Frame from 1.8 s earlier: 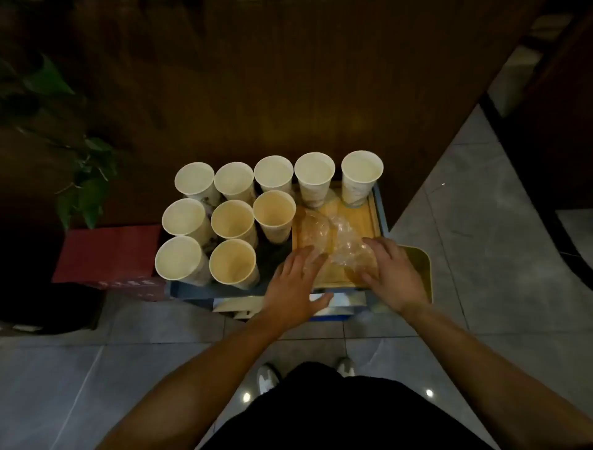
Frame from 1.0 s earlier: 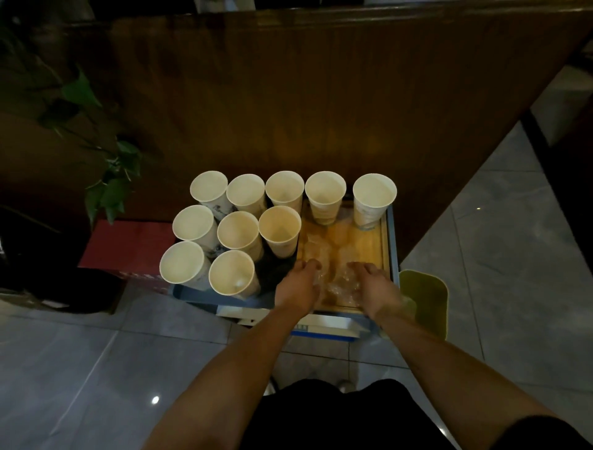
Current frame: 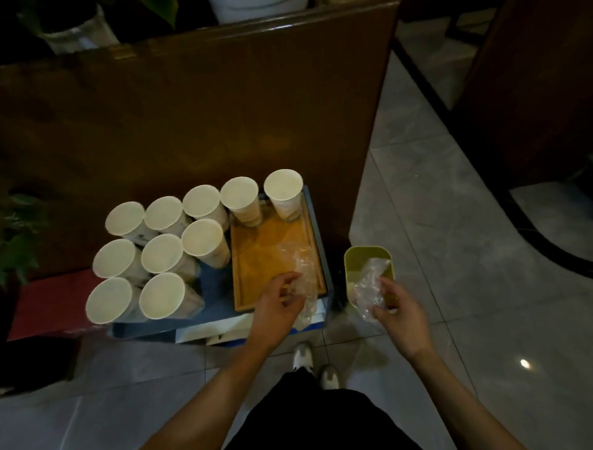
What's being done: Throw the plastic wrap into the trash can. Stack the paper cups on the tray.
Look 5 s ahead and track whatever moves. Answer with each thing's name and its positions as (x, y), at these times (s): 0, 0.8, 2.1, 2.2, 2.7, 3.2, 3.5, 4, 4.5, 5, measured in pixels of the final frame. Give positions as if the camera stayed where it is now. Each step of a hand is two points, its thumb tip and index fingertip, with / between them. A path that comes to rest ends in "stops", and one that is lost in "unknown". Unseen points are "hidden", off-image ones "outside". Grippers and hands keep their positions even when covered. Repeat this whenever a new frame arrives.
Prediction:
clear plastic wrap: (302, 281) (357, 285) (366, 292) (366, 291) hidden hidden hidden hidden hidden hidden
crumpled clear plastic wrap: (369, 289) (399, 305) (383, 295) (380, 292) hidden hidden hidden hidden hidden hidden
left hand: (302, 293)/(300, 273) (354, 305)/(359, 285) (364, 297)/(362, 289) (364, 295)/(362, 287) (364, 293)/(360, 283) (388, 281)/(385, 278) (400, 277)/(395, 264) (374, 307)/(378, 293) (301, 351)/(300, 338) (213, 370)/(217, 354)
right hand: (370, 307)/(377, 279) (395, 324)/(409, 301) (389, 302)/(386, 288) (385, 298)/(383, 285) (386, 295)/(387, 291) (417, 286)/(415, 277) (442, 281)/(437, 266) (437, 303)/(428, 290) (366, 309)/(353, 300) (271, 322)/(262, 313)

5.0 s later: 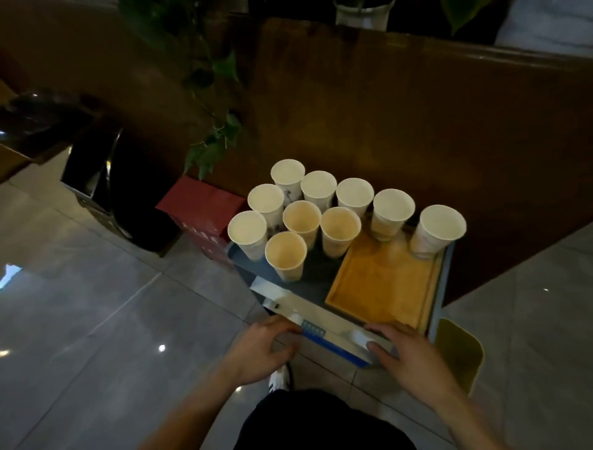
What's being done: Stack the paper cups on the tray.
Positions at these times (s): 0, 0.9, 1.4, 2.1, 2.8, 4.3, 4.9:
white paper cup: (249, 235) (249, 235) (255, 235) (255, 239) (305, 281) (404, 167) (400, 187)
white paper cup: (286, 256) (286, 256) (287, 255) (290, 259) (367, 308) (484, 184) (461, 209)
left hand: (298, 341)/(304, 329) (250, 251)/(245, 221) (259, 250)/(249, 207) (260, 251)/(249, 211) (309, 288)/(311, 246) (415, 175)/(415, 129) (410, 199)/(415, 158)
right hand: (367, 341)/(360, 325) (274, 274)/(308, 234) (266, 268)/(304, 227) (270, 267)/(307, 238) (351, 308)/(389, 280) (471, 188)/(521, 155) (446, 213)/(490, 185)

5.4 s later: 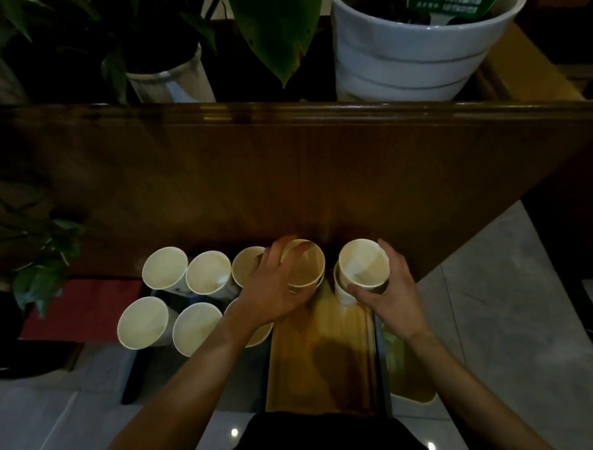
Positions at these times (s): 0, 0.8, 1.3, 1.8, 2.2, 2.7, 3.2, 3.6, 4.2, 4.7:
white paper cup: (362, 267) (357, 277) stops
white paper cup: (199, 329) (199, 329) (199, 329) (199, 329) (199, 329) (199, 329) (199, 329) (202, 330) (209, 332) (245, 345)
white paper cup: (254, 328) (254, 328) (254, 328) (254, 328) (254, 328) (254, 328) (254, 328) (249, 320) (259, 326) (312, 354)
left hand: (319, 284)/(308, 239) (317, 291)/(306, 245) (317, 294)/(301, 247) (292, 357)/(282, 330) (266, 408)/(262, 381) (212, 392)/(207, 349) (207, 359)/(202, 307) (207, 360)/(207, 308) (217, 354)/(214, 304) (253, 353)/(249, 305)
right hand: (348, 285)/(381, 238) (346, 297)/(372, 250) (345, 303)/(377, 248) (373, 345)/(366, 318) (327, 385)/(318, 363) (259, 378)/(259, 337) (223, 355)/(244, 296) (224, 344)/(246, 295) (236, 346)/(261, 292) (298, 360)/(318, 315)

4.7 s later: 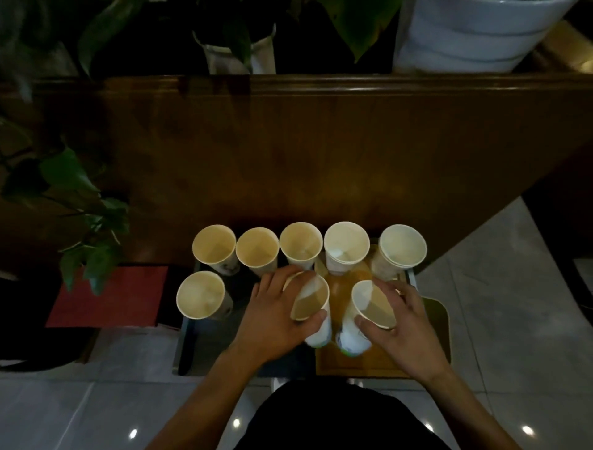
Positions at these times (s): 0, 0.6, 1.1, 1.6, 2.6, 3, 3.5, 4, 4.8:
white paper cup: (310, 306) (348, 293) (368, 230) (359, 198) (353, 229) (352, 237) (353, 241) stops
white paper cup: (367, 315) (419, 310) (464, 247) (453, 220) (411, 236) (404, 241) (404, 244) stops
left hand: (321, 312)/(312, 270) (362, 298)/(356, 253) (388, 240)/(379, 191) (378, 207)/(366, 160) (368, 244)/(358, 208) (367, 253)/(358, 218) (368, 257)/(359, 222) (366, 262)/(356, 220) (307, 328)/(303, 313)
right hand: (359, 318)/(372, 279) (418, 309)/(428, 271) (467, 252)/(481, 205) (448, 221)/(471, 182) (395, 250)/(415, 207) (390, 257)/(408, 214) (389, 258)/(407, 219) (389, 261)/(409, 217) (375, 322)/(372, 306)

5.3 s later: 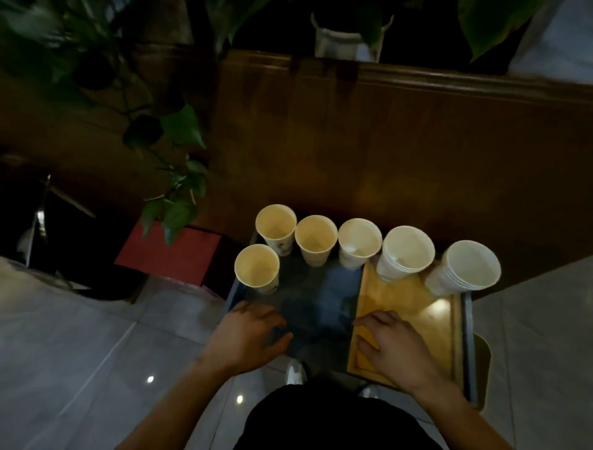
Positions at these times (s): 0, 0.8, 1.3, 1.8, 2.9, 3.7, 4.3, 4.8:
white paper cup: (258, 269) (258, 269) (263, 266) (262, 267) (325, 291) (388, 307) (428, 234) (428, 225)
white paper cup: (359, 242) (359, 242) (354, 241) (354, 239) (403, 292) (474, 344) (574, 278) (545, 248)
left hand: (290, 336)/(286, 329) (272, 285)/(268, 244) (277, 284)/(273, 239) (277, 285)/(270, 244) (338, 301)/(337, 258) (410, 310)/(407, 272) (463, 244)/(457, 196) (461, 235)/(454, 191)
right hand: (354, 333)/(348, 315) (345, 258)/(355, 211) (346, 260)/(350, 213) (345, 253)/(355, 207) (397, 304)/(408, 250) (468, 344)/(479, 303) (569, 282)/(590, 229) (528, 248)/(566, 206)

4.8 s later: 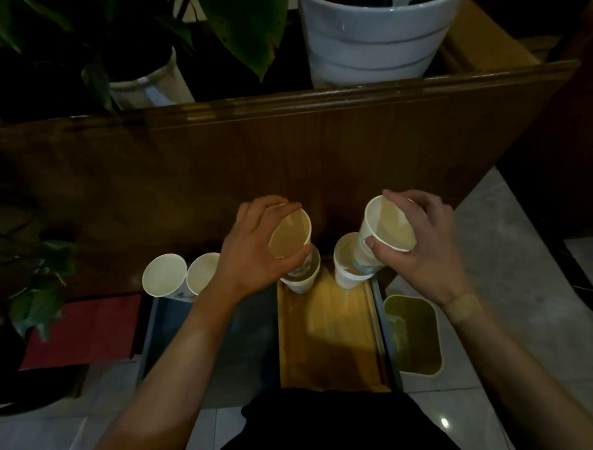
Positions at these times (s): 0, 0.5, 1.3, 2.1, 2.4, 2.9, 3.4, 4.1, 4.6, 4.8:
white paper cup: (291, 239) (292, 243) (299, 253) (301, 258) stops
white paper cup: (385, 233) (368, 237) (353, 252) (352, 254) stops
left hand: (309, 246)/(296, 204) (309, 249)/(298, 212) (315, 270)/(306, 229) (318, 276)/(309, 235) (319, 278)/(308, 234) (276, 314)/(269, 281) (220, 389)/(225, 365) (161, 329)/(168, 292) (177, 298)/(183, 254) (178, 296)/(182, 254)
right hand: (368, 240)/(387, 191) (353, 246)/(366, 199) (337, 269)/(348, 223) (333, 274)/(347, 229) (332, 277)/(347, 229) (330, 312)/(337, 292) (286, 370)/(288, 349) (199, 298)/(206, 267) (190, 305)/(197, 251) (193, 303)/(195, 255)

